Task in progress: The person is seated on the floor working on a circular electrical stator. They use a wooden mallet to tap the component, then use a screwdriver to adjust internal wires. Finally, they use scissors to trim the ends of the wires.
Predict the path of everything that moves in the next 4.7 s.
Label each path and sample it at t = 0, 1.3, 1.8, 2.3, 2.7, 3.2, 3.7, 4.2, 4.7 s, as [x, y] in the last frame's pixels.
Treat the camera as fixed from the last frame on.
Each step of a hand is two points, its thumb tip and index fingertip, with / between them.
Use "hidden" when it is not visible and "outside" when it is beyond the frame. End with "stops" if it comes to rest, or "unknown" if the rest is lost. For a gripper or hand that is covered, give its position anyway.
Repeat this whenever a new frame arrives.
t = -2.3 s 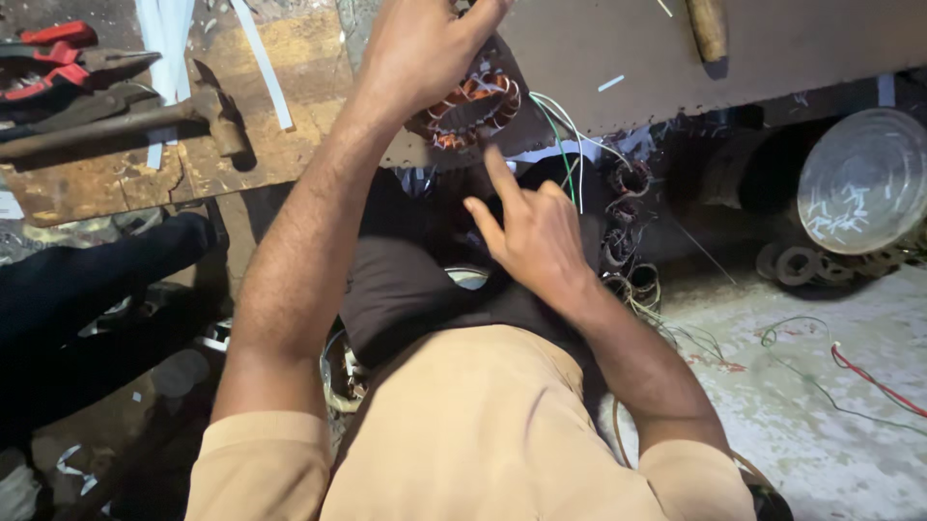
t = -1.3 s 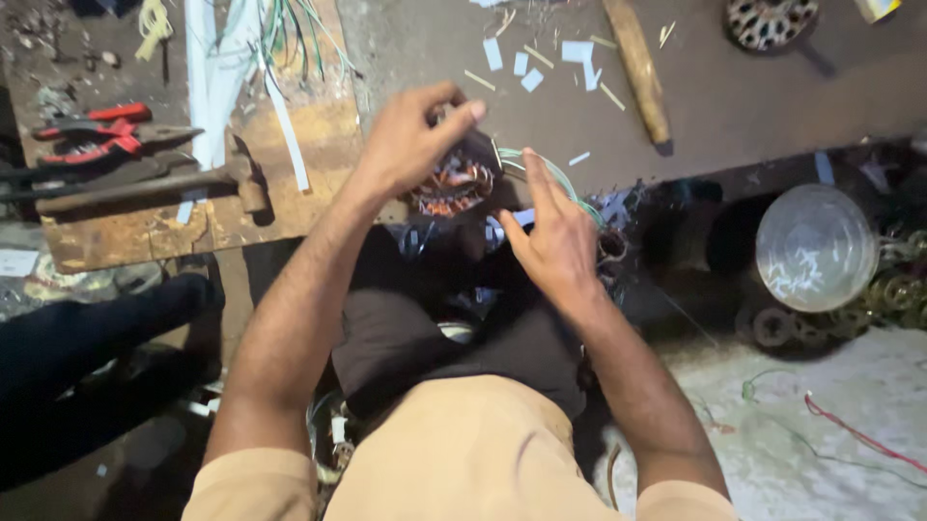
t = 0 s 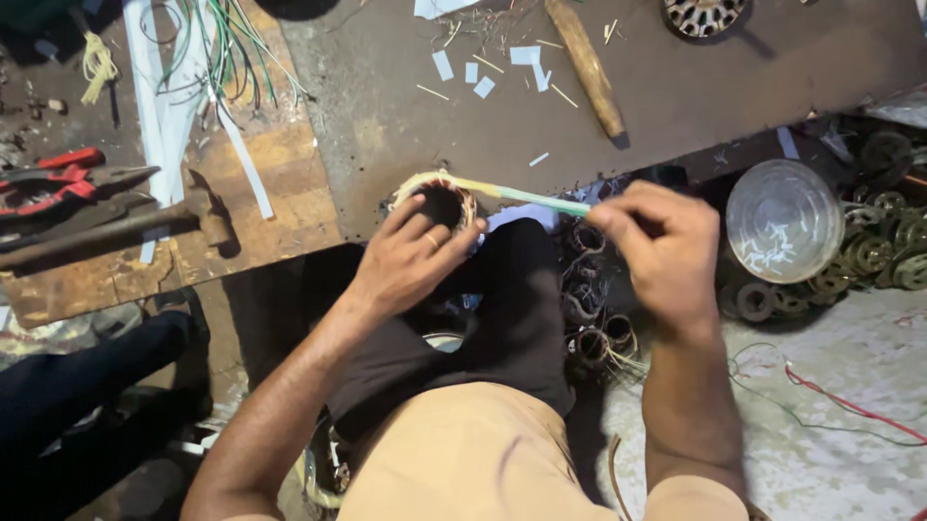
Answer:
copper-wound stator with lead wires: [436, 211] [620, 287] [634, 278] [620, 275] [615, 277] hidden hidden hidden hidden
wooden stick mallet: [585, 67] [585, 67] [585, 67] [585, 67] [585, 67] [585, 67] [585, 67] [585, 67] [565, 69]
red-handled screwdriver: hidden hidden hidden hidden hidden hidden hidden [552, 94] [555, 114]
left hand: [458, 253]/[481, 224] [422, 210]/[425, 197] [415, 215]/[416, 200] [415, 219]/[418, 203] [423, 214]/[423, 199] [435, 213]/[437, 197] [433, 214]/[430, 205] [432, 229]/[429, 212] [436, 232]/[433, 215]
right hand: [597, 214]/[602, 212] [685, 286]/[678, 297] [670, 287]/[666, 293] [648, 280]/[652, 289] [621, 290]/[629, 303] [615, 292]/[621, 298] [682, 228]/[667, 234] [522, 126]/[535, 123] [568, 113]/[597, 91]

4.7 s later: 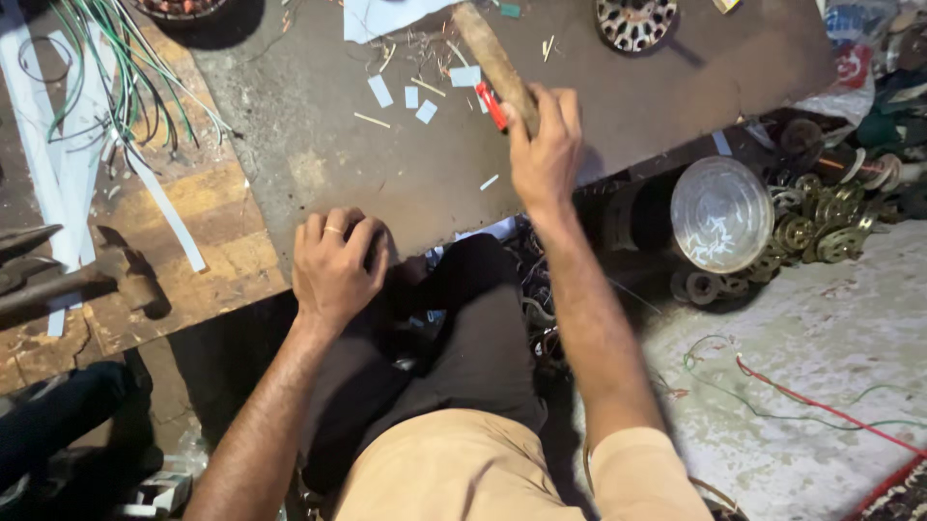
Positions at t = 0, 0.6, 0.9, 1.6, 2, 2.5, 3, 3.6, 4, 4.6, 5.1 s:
wooden stick mallet: [495, 67] [447, 104] [433, 111] [418, 123] [409, 131] [398, 138] [397, 134] [401, 132] [414, 118] [423, 109] [433, 104]
left hand: [381, 240]/[375, 224] [386, 241]/[377, 228] [383, 236]/[377, 222] [378, 231]/[368, 214] [374, 223]/[367, 203] [377, 222]/[373, 202] [377, 218]/[371, 198] [381, 213]/[372, 199] [379, 214]/[370, 199] [381, 208]/[373, 196] [408, 137]/[404, 131]
right hand: [505, 109]/[531, 86] [441, 152]/[461, 118] [432, 158]/[456, 124] [425, 166]/[446, 136] [423, 174]/[441, 141] [419, 181]/[431, 147] [418, 177]/[430, 143] [421, 174]/[434, 142] [423, 165]/[444, 138] [428, 158]/[452, 131] [433, 153]/[456, 128]

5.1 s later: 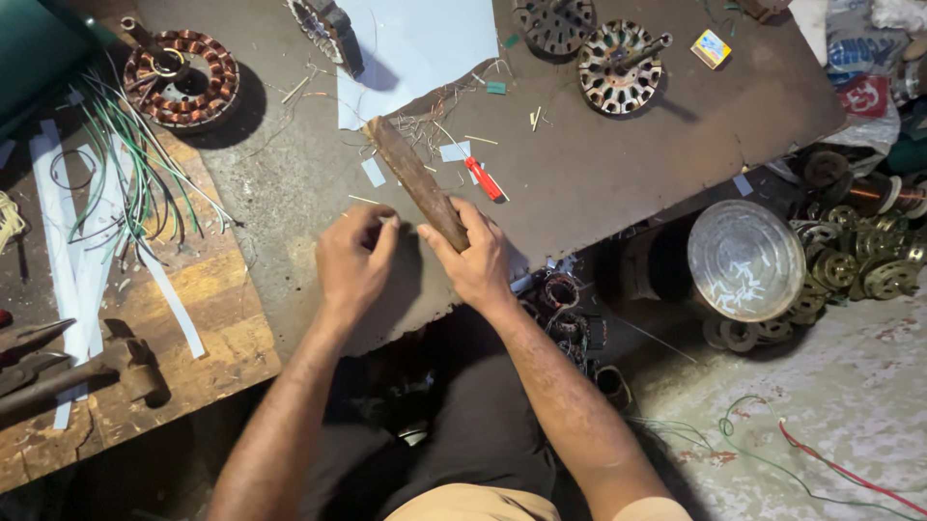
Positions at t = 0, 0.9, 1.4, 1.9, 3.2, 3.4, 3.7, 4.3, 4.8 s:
copper-wound stator with lead wires: hidden hidden hidden hidden hidden [440, 59] [340, 223] [302, 264] [334, 258]
wooden stick mallet: [416, 184] [421, 178] [429, 176] [480, 159] [513, 163] [522, 159] [520, 157] [414, 322] [499, 313]
left hand: [395, 215]/[391, 209] [409, 225]/[400, 214] [411, 225]/[402, 212] [368, 99]/[402, 97] unknown
right hand: [422, 229]/[444, 201] [426, 228]/[448, 198] [431, 224]/[450, 199] [464, 208]/[477, 191] [489, 207]/[496, 193] [493, 205]/[498, 189] [492, 201]/[495, 184] [426, 371]/[430, 332] [484, 402]/[489, 362]

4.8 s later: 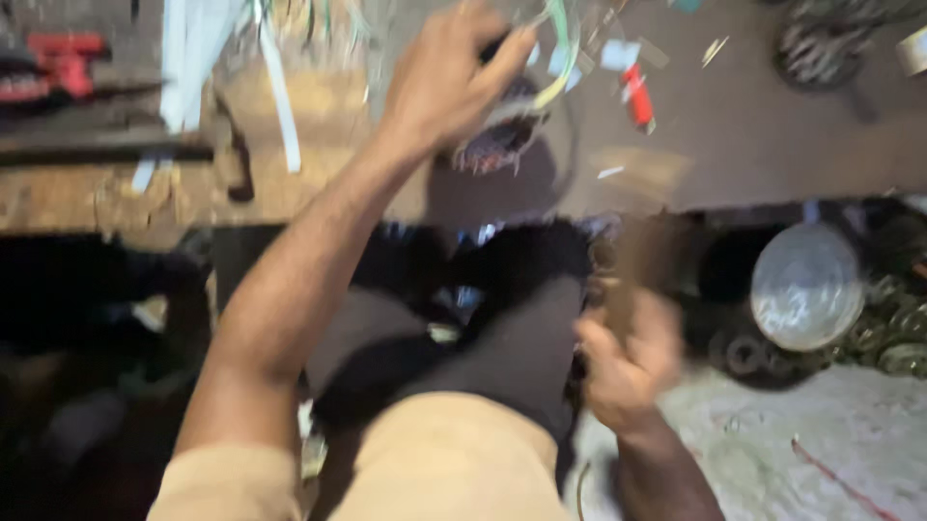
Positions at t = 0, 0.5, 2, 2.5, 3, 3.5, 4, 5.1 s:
copper-wound stator with lead wires: [495, 123] [498, 134] [482, 132] [475, 132] [466, 159] [479, 120] [487, 127] [514, 129]
wooden stick mallet: [637, 246] [545, 244] [753, 419] [549, 224] [499, 269] [763, 448] [528, 232] [542, 239]
left hand: [526, 38]/[495, 60] [523, 42]/[502, 56] [514, 5]/[494, 35] [520, 41]/[496, 45] [402, 19]/[470, 70] [501, 10]/[487, 11] [513, 19]/[494, 21] [568, 31]/[546, 33]
right hand: [584, 323]/[599, 289] [530, 298]/[552, 262] [574, 331]/[577, 308] [564, 292]/[581, 266] [521, 301]/[522, 277] [615, 346]/[610, 298] [544, 316]/[550, 288] [551, 292]/[565, 278]

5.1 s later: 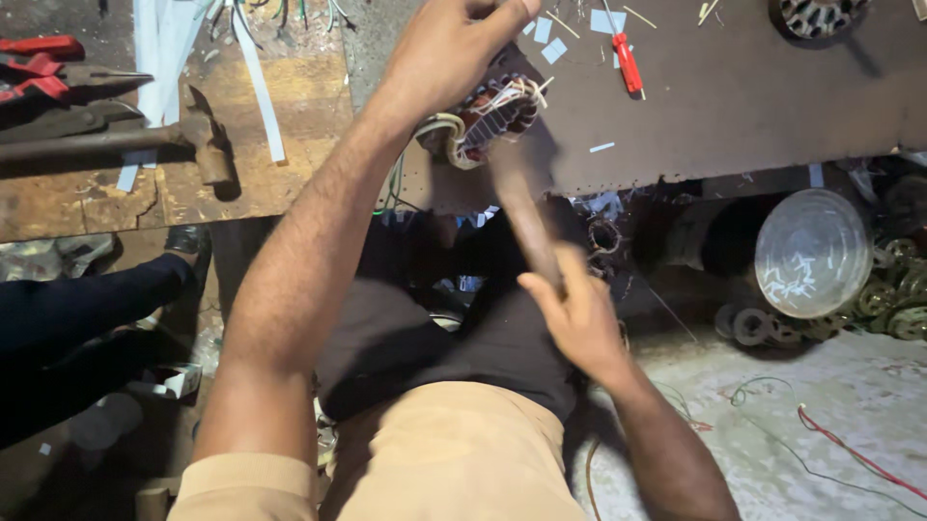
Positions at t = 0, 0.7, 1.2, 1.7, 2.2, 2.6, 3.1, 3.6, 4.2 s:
copper-wound stator with lead wires: [490, 110] [494, 112] [489, 112] [505, 105] [512, 99] [512, 100] [488, 120] [498, 100] [505, 110]
wooden stick mallet: [527, 220] [544, 204] [639, 212] [657, 213] [665, 247] [729, 304] [625, 222] [533, 211] [578, 241]
left hand: [534, 3]/[515, 8] [547, 19]/[527, 25] [519, 9]/[530, 36] [548, 97]/[522, 49] outside/[514, 18] outside/[507, 17] [469, 46]/[493, 45] outside/[501, 5] outside/[528, 2]
right hand: [539, 273]/[552, 258] [567, 272]/[587, 242] [604, 281]/[609, 255] [627, 299]/[627, 267] [578, 307]/[591, 275] [579, 288]/[591, 275] [597, 294]/[598, 272] [560, 282]/[576, 266] [580, 280]/[602, 252]

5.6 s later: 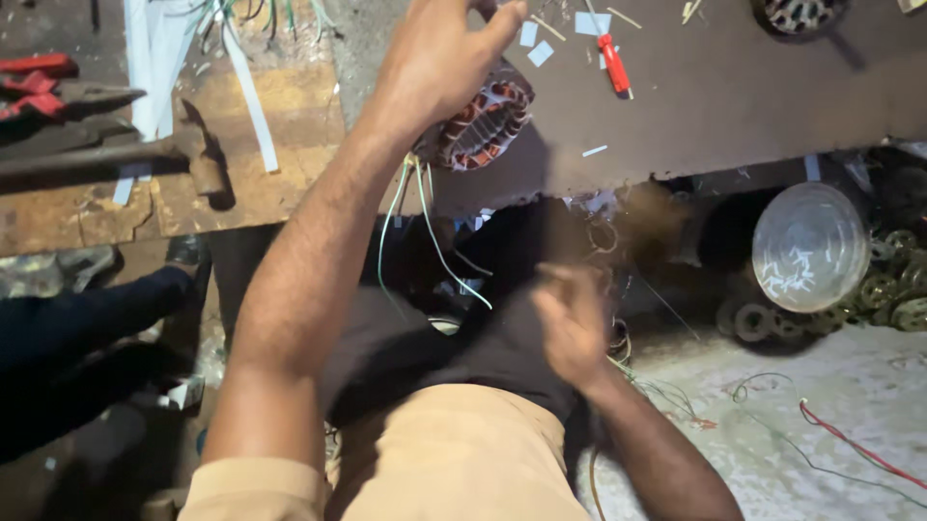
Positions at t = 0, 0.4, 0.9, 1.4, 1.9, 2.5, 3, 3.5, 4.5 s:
copper-wound stator with lead wires: [478, 119] [484, 119] [526, 126] [526, 124] [521, 118] [497, 126] [464, 148] [462, 146] [469, 148]
wooden stick mallet: [616, 246] [535, 214] [734, 365] [732, 341] [599, 209] [697, 95] [717, 76] stops
red-handled screwdriver: [613, 64] [613, 64] [613, 64] [613, 64] [613, 64] [613, 64] [624, 47] [531, 272] [498, 221]
left hand: [519, 5]/[493, 4] [543, 25]/[512, 10] [567, 67]/[542, 52] [564, 20]/[538, 23] [553, 8]/[524, 19] [496, 39]/[501, 39] [437, 117]/[452, 77] [449, 110]/[444, 75] [517, 143]/[464, 85]
right hand: [568, 313]/[570, 285] [558, 270]/[571, 255] [635, 300]/[643, 277] [589, 308]/[589, 277] [587, 276]/[608, 259] [650, 127]/[682, 119] [619, 49]/[635, 37] [520, 264]/[527, 241] [507, 228]/[504, 223]

